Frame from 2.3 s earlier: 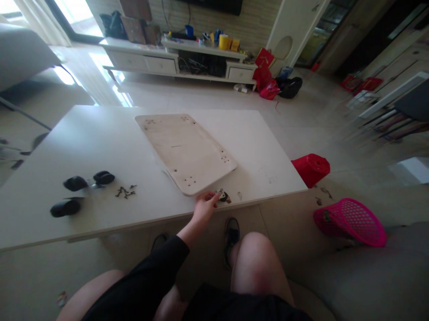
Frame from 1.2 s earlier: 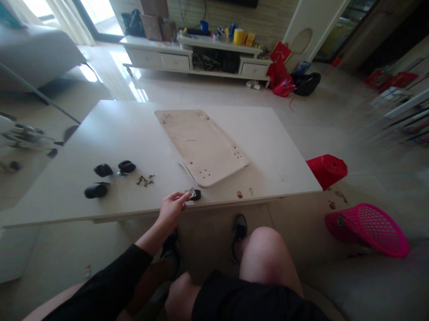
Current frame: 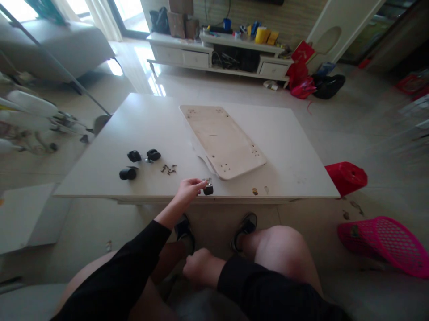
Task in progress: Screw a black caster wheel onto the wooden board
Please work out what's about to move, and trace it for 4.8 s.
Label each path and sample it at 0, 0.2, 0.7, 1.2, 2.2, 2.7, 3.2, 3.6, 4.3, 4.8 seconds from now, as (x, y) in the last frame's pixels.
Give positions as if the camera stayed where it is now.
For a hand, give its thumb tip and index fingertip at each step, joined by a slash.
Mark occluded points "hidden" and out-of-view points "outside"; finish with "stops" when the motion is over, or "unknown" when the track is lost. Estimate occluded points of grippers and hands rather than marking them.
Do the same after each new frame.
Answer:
black caster wheel: (208, 188) (198, 187) (187, 179) (195, 171) (192, 178) (188, 179) stops
yellow and black screwdriver: hidden hidden (237, 153) (238, 156) (232, 157) (226, 162) (221, 163) (214, 165) (210, 164) (213, 162)
left hand: (210, 181)/(205, 187) (206, 181)/(201, 186) (201, 171)/(196, 175) (205, 168)/(202, 172) (194, 174)/(196, 175) (189, 172)/(191, 170) (187, 172)/(188, 170) (186, 170)/(187, 170) (182, 167)/(184, 169) (183, 168)/(184, 169)
right hand: (190, 281)/(192, 276) (198, 258)/(195, 248) (244, 145)/(248, 145) (245, 149)/(252, 149) (234, 151)/(243, 150) (228, 155)/(236, 154) (223, 157)/(230, 156) (215, 160)/(223, 157) (209, 162)/(218, 157) (215, 159)/(223, 155)

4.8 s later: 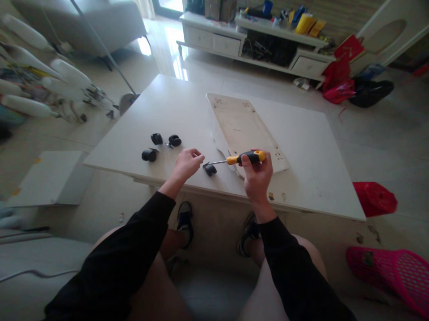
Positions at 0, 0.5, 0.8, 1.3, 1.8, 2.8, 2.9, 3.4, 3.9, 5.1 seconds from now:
left hand: (202, 158)/(203, 160) (204, 163)/(204, 163) (204, 165)/(203, 165) (201, 167)/(203, 163) (204, 171)/(208, 163) (209, 169)/(212, 166) (210, 170)/(213, 166) (213, 171)/(217, 166) (213, 171)/(210, 169) (209, 171)/(209, 178)
right hand: (242, 156)/(250, 153) (239, 157)/(248, 153) (244, 156)/(251, 155) (238, 158)/(245, 154) (241, 157)/(248, 154) (251, 156)/(258, 154) stops

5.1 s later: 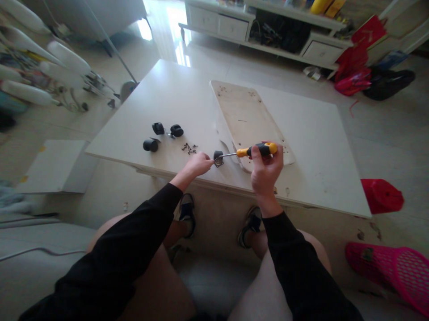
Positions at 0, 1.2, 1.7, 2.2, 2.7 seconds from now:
yellow and black screwdriver: (249, 152) (251, 152) (257, 150) stops
left hand: (211, 163)/(211, 170) (215, 162)/(214, 166) (219, 168)/(218, 159) (216, 165)/(218, 161) (216, 165)/(217, 160)
right hand: (253, 146)/(261, 145) (256, 146)/(264, 145) (263, 145)/(272, 145) (268, 144)/(274, 146) (267, 143)/(274, 146)

